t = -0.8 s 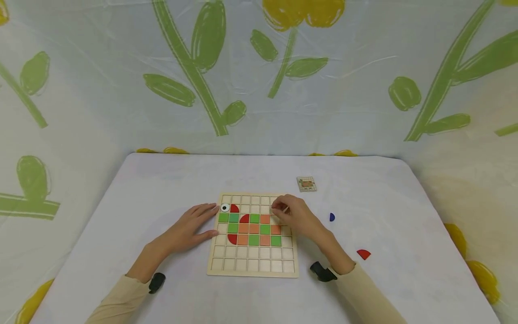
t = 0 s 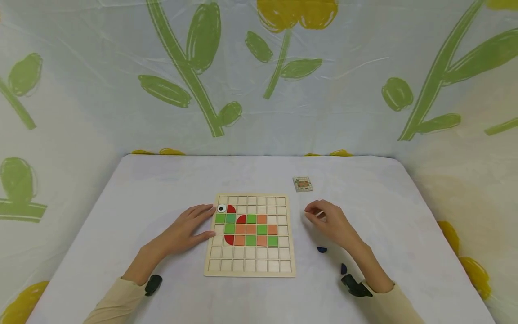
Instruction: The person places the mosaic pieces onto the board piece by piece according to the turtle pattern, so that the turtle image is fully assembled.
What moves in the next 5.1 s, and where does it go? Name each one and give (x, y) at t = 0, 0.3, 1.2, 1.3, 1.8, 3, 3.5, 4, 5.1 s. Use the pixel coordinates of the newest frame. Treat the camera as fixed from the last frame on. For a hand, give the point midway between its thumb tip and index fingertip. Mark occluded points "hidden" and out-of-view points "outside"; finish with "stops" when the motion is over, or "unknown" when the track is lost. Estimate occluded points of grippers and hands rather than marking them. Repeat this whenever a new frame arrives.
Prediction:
red quarter-circle tile: hidden hidden hidden hidden (360, 253) (335, 227) (320, 218) (303, 213) (271, 219)
right hand: (307, 215) (322, 220) (352, 245) (356, 248) (360, 255) (335, 231) (320, 223) (302, 217) (271, 220)

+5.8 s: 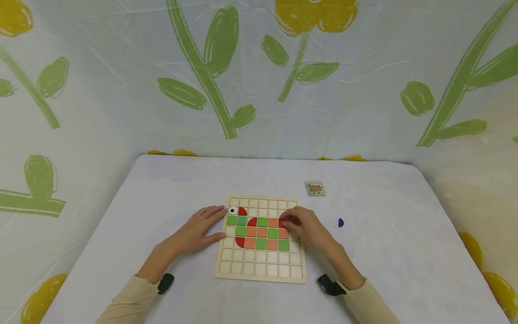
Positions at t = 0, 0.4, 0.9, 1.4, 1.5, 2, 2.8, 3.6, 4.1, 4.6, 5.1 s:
blue semicircle tile: (334, 256) (334, 256) (334, 256) (334, 256) (334, 256) (333, 256) (322, 244) (296, 234) (293, 233) stops
right hand: (283, 224) (295, 224) (314, 234) (328, 253) (329, 256) (330, 260) (323, 248) (297, 236) stops

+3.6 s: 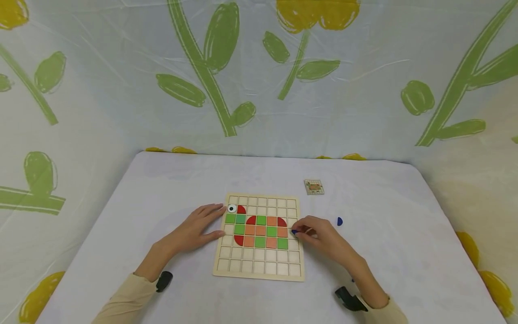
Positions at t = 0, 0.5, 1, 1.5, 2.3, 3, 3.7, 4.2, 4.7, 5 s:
blue semicircle tile: (340, 221) (340, 221) (340, 221) (340, 221) (341, 220) (341, 219) (340, 222) (335, 226) (317, 229) (303, 232)
right hand: (296, 235) (293, 234) (292, 234) (294, 235) (323, 224) (341, 222) (342, 227) (336, 229) (319, 232) (305, 236)

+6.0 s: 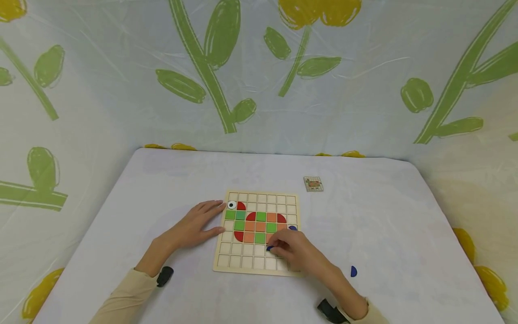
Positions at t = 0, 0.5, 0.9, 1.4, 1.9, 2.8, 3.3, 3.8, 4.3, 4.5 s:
blue semicircle tile: (354, 271) (354, 271) (354, 271) (354, 271) (354, 271) (354, 271) (353, 269) (344, 262) (336, 255) (328, 248)
right hand: (271, 251) (270, 255) (271, 251) (291, 246) (315, 247) (350, 272) (352, 275) (347, 271) (335, 259) (326, 252)

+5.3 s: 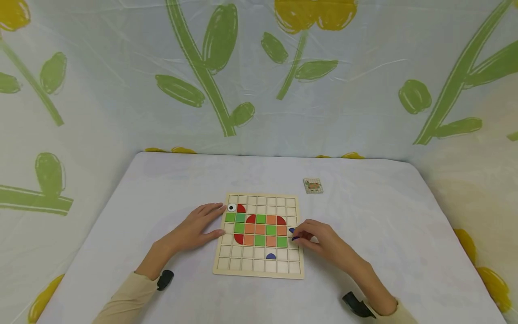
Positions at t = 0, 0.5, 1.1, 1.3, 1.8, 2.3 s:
blue semicircle tile: (295, 238) (275, 241) (251, 251) (246, 254) (244, 256) hidden
right hand: (296, 243) (273, 246) (250, 254) (245, 257) (245, 258) unknown

